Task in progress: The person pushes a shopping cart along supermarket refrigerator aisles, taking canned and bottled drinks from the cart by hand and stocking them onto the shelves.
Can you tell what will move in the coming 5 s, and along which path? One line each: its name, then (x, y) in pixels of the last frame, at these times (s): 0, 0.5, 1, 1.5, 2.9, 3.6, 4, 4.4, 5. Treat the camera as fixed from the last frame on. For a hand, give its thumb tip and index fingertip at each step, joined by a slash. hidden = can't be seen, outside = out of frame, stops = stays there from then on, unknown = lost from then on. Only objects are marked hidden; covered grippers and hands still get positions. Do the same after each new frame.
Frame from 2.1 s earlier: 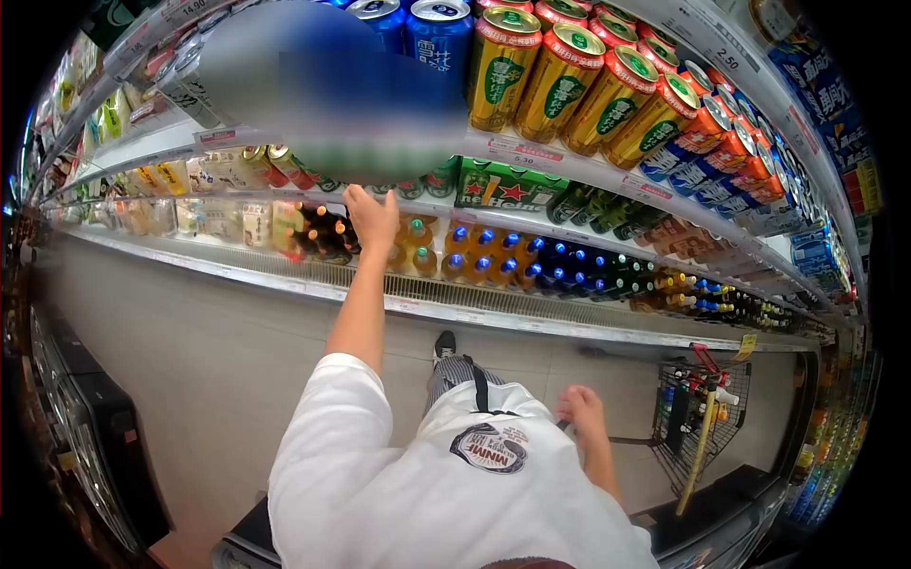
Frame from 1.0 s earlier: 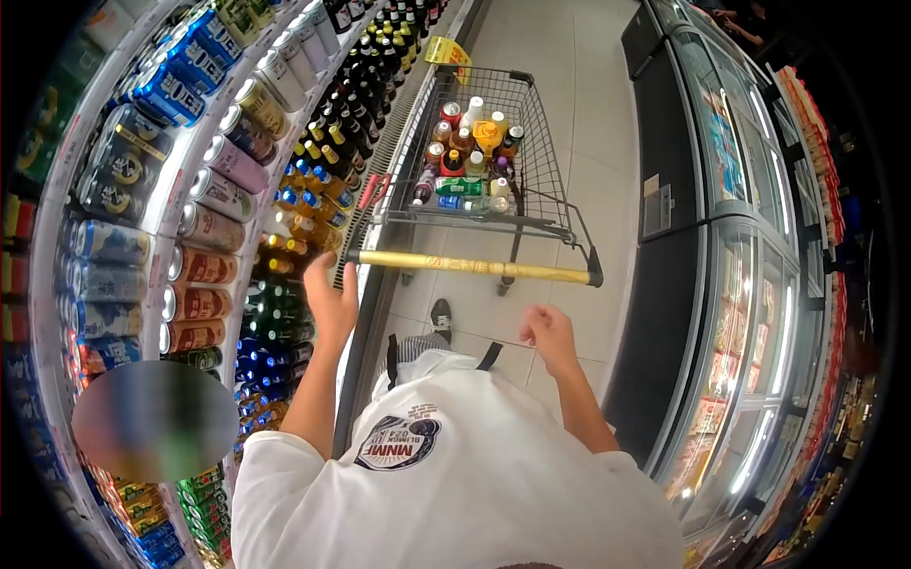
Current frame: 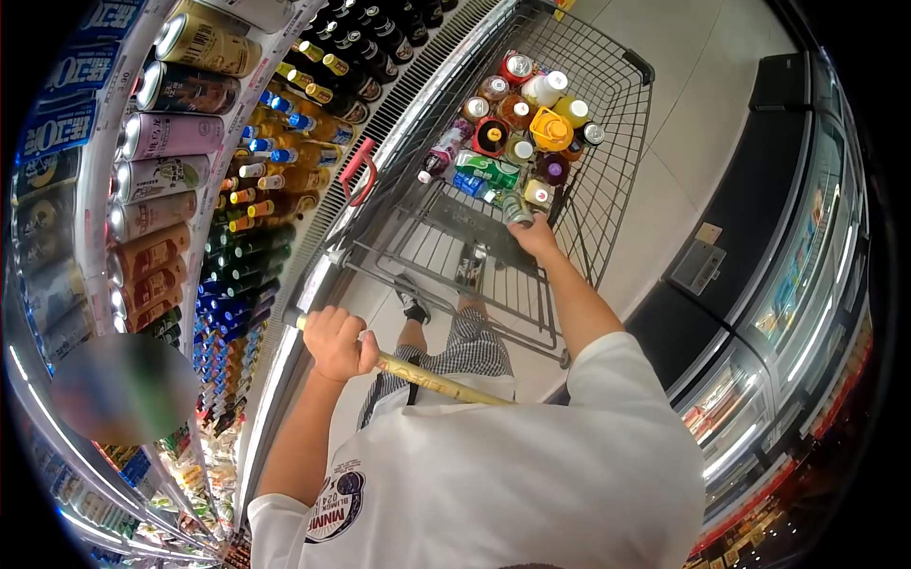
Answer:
wire shopping cart with yellow handle: (505, 185) (502, 198) (485, 191) stops
white and gold Kingway beer can: (514, 209) (511, 213) (443, 449) (329, 493) (291, 545) (217, 522) (144, 499) (86, 500) (65, 476)
left hand: (367, 331)/(358, 335) (366, 335)/(355, 336) (324, 411)/(362, 364) (361, 512)/(360, 474) (315, 568)/(298, 541) (242, 535)/(226, 521) (163, 522)/(149, 509) (99, 515)/(96, 515) (81, 492)/(84, 503)
right hand: (510, 222)/(536, 216) (509, 223)/(531, 211) (504, 465)/(511, 407) (305, 473)/(314, 454) (267, 550)/(265, 533) (223, 539)/(209, 519) (167, 503)/(150, 485) (200, 464)/(194, 447) (193, 456)/(189, 442)

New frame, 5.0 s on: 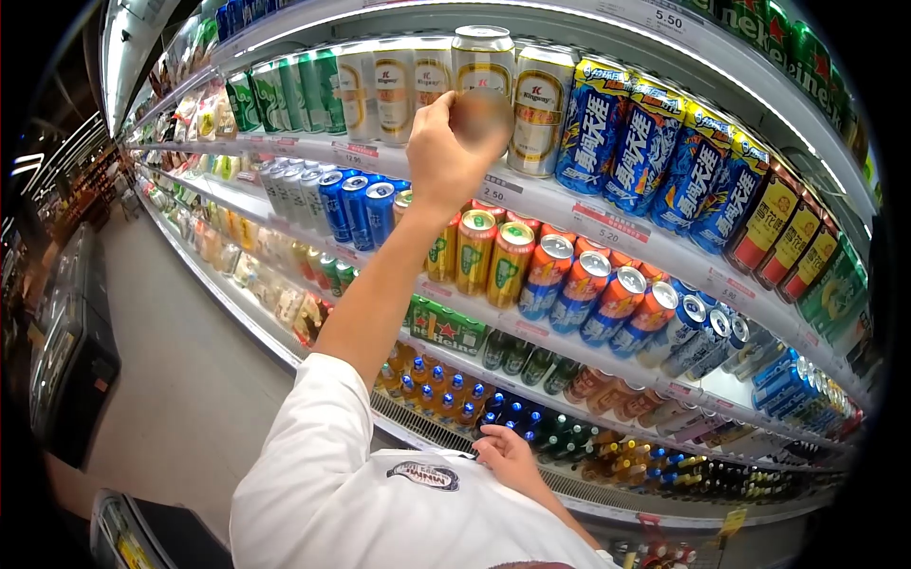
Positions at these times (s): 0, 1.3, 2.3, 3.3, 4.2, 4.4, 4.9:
wire shopping cart with yellow handle: (676, 555) (676, 555) (676, 555) (676, 555) outside outside outside
white and gold Kingway beer can: (483, 85) (495, 101) (481, 91) hidden hidden hidden hidden
left hand: (500, 133)/(457, 98) (484, 155)/(465, 135) (461, 498)/(448, 489) outside outside outside outside
right hand: (480, 447)/(481, 430) (451, 446)/(456, 438) outside outside outside outside outside

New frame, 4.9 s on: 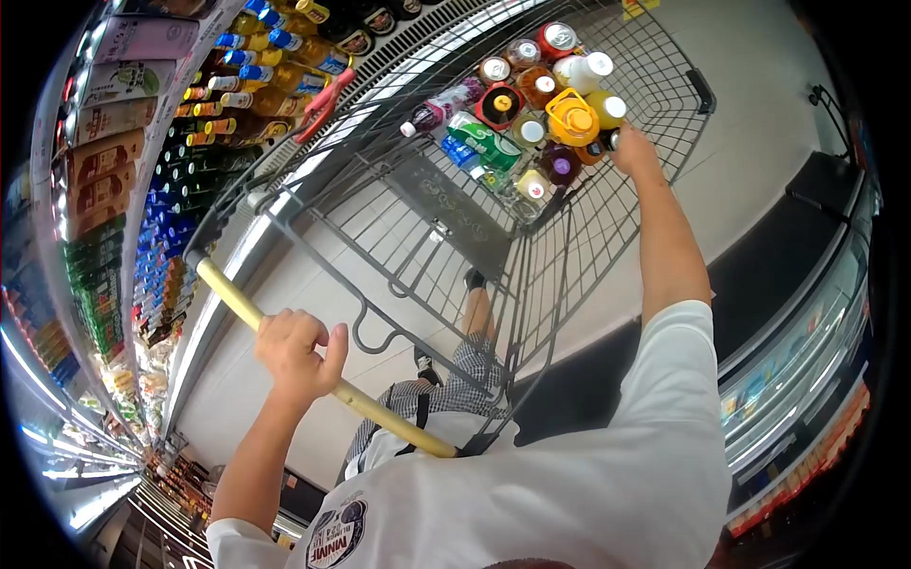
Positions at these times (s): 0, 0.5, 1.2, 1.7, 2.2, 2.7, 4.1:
wire shopping cart with yellow handle: (484, 192) (463, 187) (429, 222) (429, 222) (429, 222) (467, 230) (448, 228)
green Tsingtao beer can: (606, 142) (619, 148) (346, 537) (271, 542) (319, 555) (237, 512) (158, 460)
left hand: (338, 328)/(319, 349) (341, 330)/(318, 351) (302, 427)/(334, 392) (257, 542)/(306, 516) (330, 555)/(340, 513) (286, 534)/(259, 476) (144, 444)/(165, 407)
right hand: (614, 154)/(622, 128) (624, 168)/(638, 141) (382, 568)/(438, 531) outside/(320, 510) outside/(358, 522) (375, 423)/(413, 412) (370, 427)/(405, 422)

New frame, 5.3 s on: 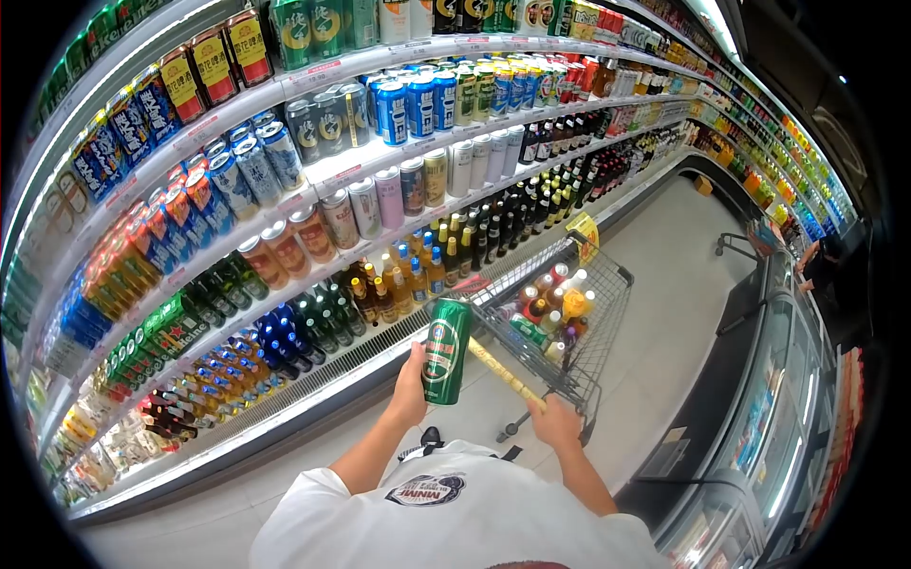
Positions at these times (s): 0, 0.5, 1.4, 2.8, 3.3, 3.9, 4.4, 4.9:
wire shopping cart with yellow handle: (552, 324) (550, 324) (553, 321) (553, 298) (566, 290) (585, 292) (591, 283) (593, 263)
green Tsingtao beer can: (446, 350) (419, 378) (416, 406) (382, 326) (340, 366) (431, 414) (479, 333) (500, 253)
left hand: (412, 342)/(446, 347) (392, 375)/(420, 376) (424, 413)/(417, 397) (396, 334)/(377, 318) (358, 367)/(334, 360) (451, 416)/(424, 406) (496, 339)/(473, 327) (511, 258)/(496, 248)
right hand: (532, 404)/(548, 409) (537, 400)/(553, 405) (538, 389)/(554, 393) (555, 368)/(569, 372) (567, 366)/(578, 358) (586, 345)/(600, 354) (593, 330)/(604, 340) (600, 319)/(613, 326)

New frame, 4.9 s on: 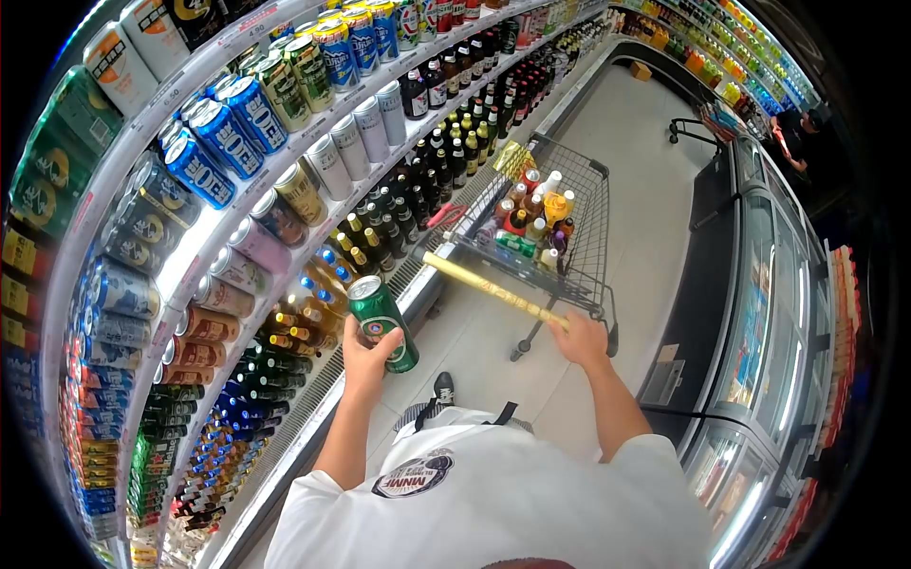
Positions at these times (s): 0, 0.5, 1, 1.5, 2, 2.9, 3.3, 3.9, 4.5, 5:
wire shopping cart with yellow handle: (530, 235) (543, 212) (580, 180) (599, 151) (592, 125) (596, 104) (596, 101) (603, 103) (613, 102) (612, 89)
green Tsingtao beer can: (383, 324) (430, 265) (520, 207) (552, 147) (532, 67) (521, 37) (515, 34) (480, 47) (490, 43) (490, 43)
left hand: (399, 331)/(378, 313) (442, 273)/(422, 262) (516, 211)/(502, 211) (550, 158)/(529, 150) (532, 75)/(519, 74) (527, 42)/(509, 41) (517, 38)/(495, 33) (483, 50)/(468, 53) (556, 76)/(541, 68) (590, 99)/(586, 93)
right hand: (550, 325)/(568, 325) (567, 294)/(584, 295) (588, 251)/(602, 257) (603, 205)/(615, 215) (614, 180)/(630, 188) (624, 148)/(633, 153) (623, 143)/(632, 147) (626, 139)/(630, 141) stops

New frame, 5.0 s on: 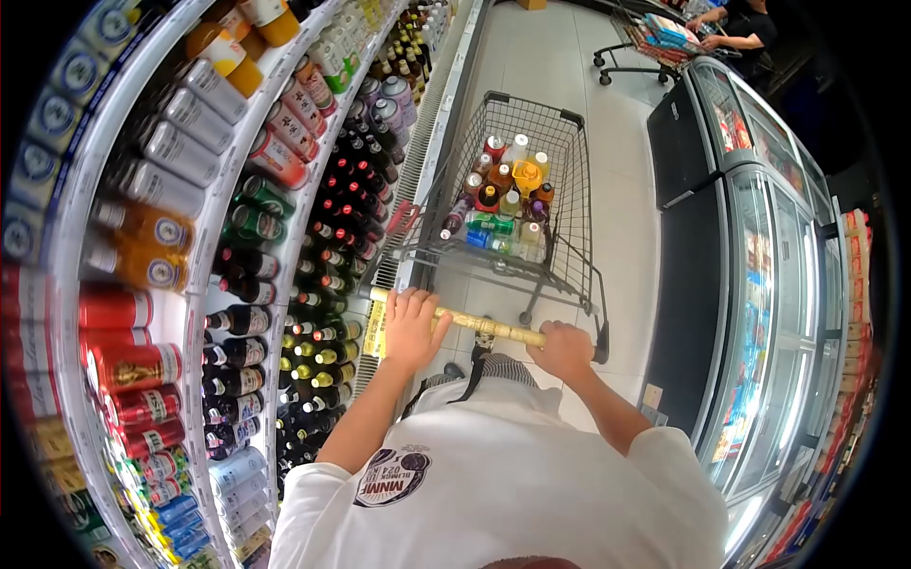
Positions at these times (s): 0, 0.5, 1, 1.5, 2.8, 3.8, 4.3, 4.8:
wire shopping cart with yellow handle: (501, 216) (487, 247) (496, 242) (484, 229) (509, 285) stops
tall red beer can: (492, 148) (492, 148) (492, 148) (480, 180) (460, 458) (359, 525) (341, 495) (331, 445)
left hand: (447, 317)/(438, 297) (451, 326)/(441, 333) (466, 352)/(450, 361) (469, 356)/(456, 358) (473, 545)/(451, 499) (360, 568)/(358, 539) (338, 533)/(331, 504) (358, 479)/(302, 491)
right hand: (533, 346)/(547, 337) (558, 365)/(573, 360) (517, 226)/(521, 211) (491, 180)/(478, 170) (410, 510)/(385, 470) outside/(307, 528) (376, 522)/(346, 479) (326, 511)/(294, 462)

